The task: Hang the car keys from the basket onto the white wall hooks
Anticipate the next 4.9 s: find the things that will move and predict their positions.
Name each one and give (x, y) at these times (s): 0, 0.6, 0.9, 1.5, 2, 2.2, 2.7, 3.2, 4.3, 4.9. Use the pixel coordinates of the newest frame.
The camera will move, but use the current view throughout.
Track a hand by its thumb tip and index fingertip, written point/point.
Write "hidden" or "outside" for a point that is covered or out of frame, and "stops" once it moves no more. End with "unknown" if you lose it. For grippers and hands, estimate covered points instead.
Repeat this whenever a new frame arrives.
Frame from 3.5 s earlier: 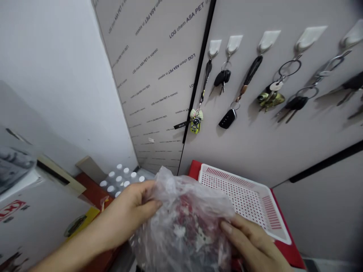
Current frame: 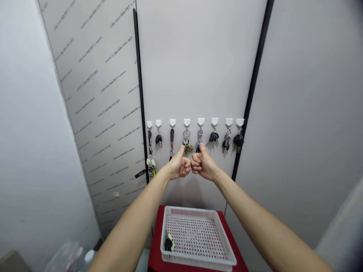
neon green key fob with charms: (151, 166) (152, 169) (150, 166) (140, 152) (144, 149) (138, 149) (183, 216) (198, 232) hidden (179, 233)
small black key set: (159, 140) (159, 139) (157, 137) (166, 146) (184, 167) (186, 192) (195, 229) hidden (197, 227) (197, 227)
black car fob with leather strap: (172, 147) (172, 147) (172, 147) (172, 147) (172, 147) (172, 147) (172, 147) (172, 147) (174, 151) (161, 141)
brass key bunch with rings: (187, 145) (187, 145) (187, 145) (187, 145) (187, 145) (187, 145) (187, 145) (187, 145) (186, 135) (195, 177)
left hand: (183, 146)/(187, 165) (152, 146)/(148, 144) (147, 143)/(150, 146) (144, 130)/(145, 132) (143, 119)/(145, 124) (142, 118)/(144, 123) (191, 189)/(191, 197) (195, 229)/(198, 230) (172, 135)/(173, 138) (167, 119)/(168, 128)
right hand: (201, 144)/(199, 162) (157, 139)/(161, 136) (158, 138)/(159, 139) (170, 147)/(170, 148) (187, 168)/(187, 170) (191, 193)/(190, 194) (204, 229)/(204, 228) (203, 211)/(201, 215) (188, 130)/(187, 132) (196, 169)/(194, 172)

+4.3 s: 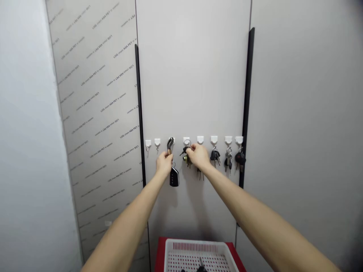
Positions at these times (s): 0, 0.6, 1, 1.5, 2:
black car fob with leather strap: (174, 172) (161, 164) (187, 252) (206, 268) (196, 260)
brass key bunch with rings: (187, 155) (200, 205) (217, 258) outside (223, 271)
black keys with silver clip: (200, 172) (200, 172) (200, 172) (200, 172) (203, 165)
left hand: (171, 156)/(172, 158) (167, 140)/(167, 148) (196, 226)/(192, 234) outside (208, 171)/(199, 164)
right hand: (188, 150)/(187, 151) (200, 194)/(198, 198) (217, 251)/(213, 255) (221, 269)/(215, 269) (213, 159)/(216, 154)

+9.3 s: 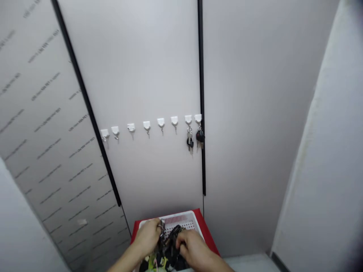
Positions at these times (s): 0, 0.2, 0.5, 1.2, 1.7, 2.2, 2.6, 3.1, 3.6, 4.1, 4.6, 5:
fanned black-headed key bunch: (175, 243) (171, 250) hidden hidden hidden hidden hidden hidden hidden hidden hidden hidden
dark keys with metal clasp: (190, 141) (190, 141) (190, 141) (190, 131) (175, 236) hidden hidden hidden hidden hidden hidden hidden
key bunch with dark brown fob: (200, 137) (200, 137) (200, 137) (200, 137) (200, 137) (198, 137) (204, 123) (188, 231) (180, 246) (182, 247) (186, 249) (186, 249)
left hand: (159, 225)/(163, 229) (153, 230)/(156, 234) (151, 227)/(155, 232) (135, 245)/(138, 229) (135, 237)/(135, 223) (131, 239)/(133, 227) (134, 236)/(137, 224) (136, 247)/(141, 232) (144, 262)/(150, 250) (147, 258)/(150, 234) (132, 182)/(137, 202) (113, 165)/(120, 190)
right hand: (185, 246)/(175, 250) (181, 261)/(171, 262) (183, 176)/(182, 172) (186, 127)/(186, 131) (175, 237)/(174, 244) (194, 136)/(199, 136) (199, 127)/(199, 126) (187, 236)/(185, 236) (175, 254)/(173, 248) (177, 250)/(176, 249) (150, 177)/(151, 201) (140, 160)/(141, 185)

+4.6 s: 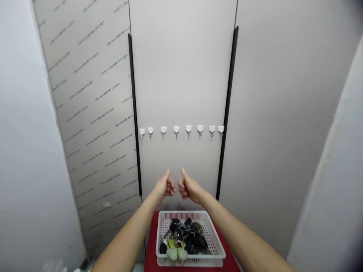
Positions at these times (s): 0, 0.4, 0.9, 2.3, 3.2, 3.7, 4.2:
clear plastic bag: (54, 266) (54, 266) (54, 266) (54, 266) (54, 266) (54, 266) outside
black keys with silver clip: hidden hidden hidden (164, 193) (142, 150) stops
left hand: (169, 172)/(173, 188) (162, 156)/(168, 174) (175, 186)/(177, 197) (166, 190)/(167, 188) (122, 161)/(123, 159) (70, 242)/(70, 234) (56, 271)/(56, 271)
right hand: (183, 171)/(184, 189) (181, 155)/(182, 174) (179, 178)/(182, 195) (167, 188)/(169, 185) (139, 139)/(142, 141) (144, 149)/(146, 147) (137, 208)/(137, 208)

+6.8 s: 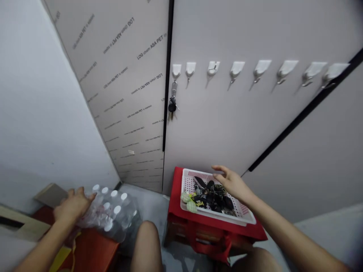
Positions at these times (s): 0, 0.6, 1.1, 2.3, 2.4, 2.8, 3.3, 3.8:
neon green key fob with charms: (191, 202) (198, 199) (219, 174) (186, 102) stops
black car fob with leather strap: (201, 184) (201, 184) (201, 184) (201, 184) (201, 184) (201, 184) (203, 187) (203, 193)
right hand: (214, 175)/(211, 169) (202, 190)/(200, 195) (224, 156)/(222, 161) (195, 77)/(191, 80) (195, 79)/(191, 82) (206, 131)/(201, 131) (213, 194)/(207, 189) (215, 195)/(209, 190)

